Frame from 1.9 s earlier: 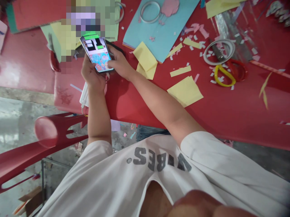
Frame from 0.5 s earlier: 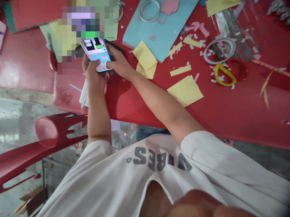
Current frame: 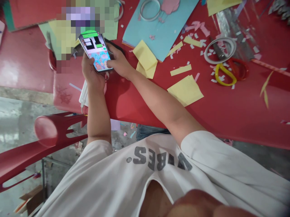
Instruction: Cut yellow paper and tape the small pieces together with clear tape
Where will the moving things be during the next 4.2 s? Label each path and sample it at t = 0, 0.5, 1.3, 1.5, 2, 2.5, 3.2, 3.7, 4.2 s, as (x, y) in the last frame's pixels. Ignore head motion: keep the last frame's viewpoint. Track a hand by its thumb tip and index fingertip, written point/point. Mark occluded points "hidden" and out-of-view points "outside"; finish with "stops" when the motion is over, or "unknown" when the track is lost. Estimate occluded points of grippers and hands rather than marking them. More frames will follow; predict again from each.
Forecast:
left hand: (93, 58)/(91, 45) (92, 58)/(91, 44) (94, 58)/(89, 43) (95, 60)/(91, 46) (93, 60)/(88, 43) (95, 62)/(90, 43) (96, 63)/(92, 45) (97, 65)/(92, 45) (92, 58)/(91, 47)
right hand: (104, 60)/(96, 53) (103, 61)/(94, 51) (108, 62)/(96, 47) (107, 61)/(97, 46) (115, 47)/(106, 63) (114, 57)/(104, 57) (108, 60)/(102, 58) (113, 42)/(103, 60) (112, 63)/(99, 48)

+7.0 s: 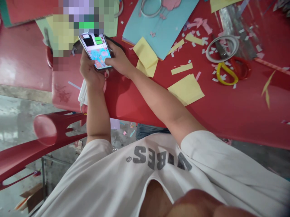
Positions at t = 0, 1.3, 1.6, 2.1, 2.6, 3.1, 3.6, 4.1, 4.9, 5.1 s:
left hand: (93, 60)/(92, 48) (92, 54)/(89, 39) (94, 60)/(90, 44) (96, 59)/(93, 45) (90, 52)/(89, 43) (92, 58)/(88, 40) (91, 56)/(89, 43) (91, 56)/(90, 44) (96, 56)/(93, 46) (95, 60)/(88, 42)
right hand: (101, 59)/(108, 58) (105, 60)/(99, 51) (102, 60)/(102, 54) (107, 58)/(96, 51) (104, 55)/(97, 53) (100, 49)/(99, 50) (102, 52)/(97, 52) (106, 59)/(94, 43) (103, 62)/(94, 41) (103, 63)/(96, 42)

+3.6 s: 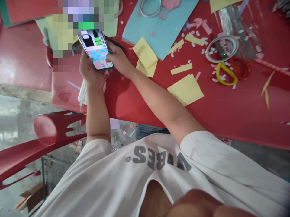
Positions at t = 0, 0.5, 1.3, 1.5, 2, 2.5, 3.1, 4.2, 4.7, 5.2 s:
smartphone: (91, 39) (91, 38) (91, 38) (91, 38) (91, 38) (91, 39) (91, 39) (95, 43) (98, 46) (103, 49)
left hand: (90, 56)/(89, 42) (91, 56)/(89, 43) (96, 56)/(92, 46) (95, 60)/(88, 42) (96, 60)/(92, 48) (100, 67)/(95, 49) (93, 56)/(92, 49) (78, 52)/(96, 45) unknown
right hand: (101, 52)/(97, 52) (106, 59)/(94, 43) (103, 62)/(93, 41) (103, 63)/(95, 42) (103, 58)/(96, 46) (107, 60)/(98, 46) (107, 54)/(97, 45) (103, 57)/(100, 51) (98, 50)/(105, 60) (170, 24)/(164, 47)

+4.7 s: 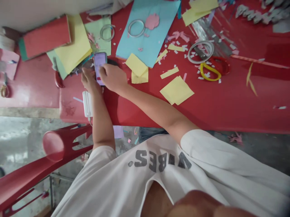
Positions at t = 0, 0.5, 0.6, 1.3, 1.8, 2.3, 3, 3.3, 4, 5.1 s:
smartphone: (96, 65) (100, 67) (101, 70) stops
narrow yellow paper strip: (169, 73) (169, 73) (169, 73) (179, 73) (188, 72) (188, 66) (191, 67) (193, 66) (183, 67) (185, 69)
roll of tape: (201, 52) (201, 52) (201, 52) (201, 52) (201, 52) (201, 52) (201, 52) (201, 52) (201, 51) (195, 58)
right hand: (96, 68)/(103, 75) (141, 47)/(141, 61) (190, 32)/(187, 47) (207, 57)/(204, 55) (197, 76)/(197, 71) (197, 70)/(194, 70) (188, 69)/(188, 67) (189, 69)/(191, 65) (211, 53)/(209, 51) (191, 71)/(191, 70)

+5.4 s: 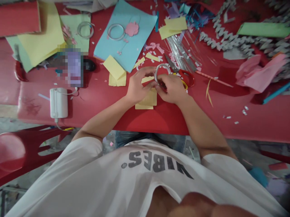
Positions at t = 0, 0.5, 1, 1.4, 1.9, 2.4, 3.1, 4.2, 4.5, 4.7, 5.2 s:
roll of tape: (163, 74) (164, 73) (166, 72) (166, 74) (181, 66) (176, 67) stops
small piece of tape: hidden hidden hidden hidden (140, 67) (155, 67) (165, 75) (167, 74) (168, 74) (168, 74) (163, 72)
left hand: (156, 82)/(157, 71) (157, 84)/(158, 69) (154, 82)/(157, 76) (158, 79)/(156, 81) (144, 65)/(143, 71) (150, 79)/(154, 68) (156, 90)/(164, 74) (162, 94)/(165, 76) (159, 91)/(165, 76) (160, 88)/(163, 78) (148, 69)/(156, 68)
right hand: (157, 87)/(157, 83) (158, 81)/(157, 81) (157, 80)/(160, 84) (158, 83)/(164, 90) (169, 72)/(172, 76) (170, 71)/(169, 69) (165, 79)/(174, 79) (169, 75)/(167, 70) (169, 73)/(169, 69) (169, 73)/(172, 71) (168, 72)/(166, 68)

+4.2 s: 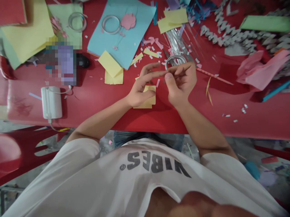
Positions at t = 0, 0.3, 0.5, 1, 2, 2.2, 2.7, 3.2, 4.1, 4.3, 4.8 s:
left hand: (161, 93)/(165, 74) (158, 90)/(164, 74) (159, 87)/(162, 77) (146, 67)/(154, 65) (149, 84)/(162, 72) (150, 88)/(161, 72) (150, 91)/(164, 71) (147, 81)/(166, 67) (144, 75)/(165, 70) (144, 74)/(166, 71) (137, 66)/(165, 68)
right hand: (168, 73)/(166, 68) (169, 70)/(168, 66) (169, 71)/(172, 69) (167, 70)/(165, 66) (168, 73)/(165, 72) (167, 74)/(166, 75) (169, 73)/(167, 76) (167, 76)/(162, 72) (168, 73)/(165, 72) (168, 75)/(165, 76) (167, 76)/(167, 78)

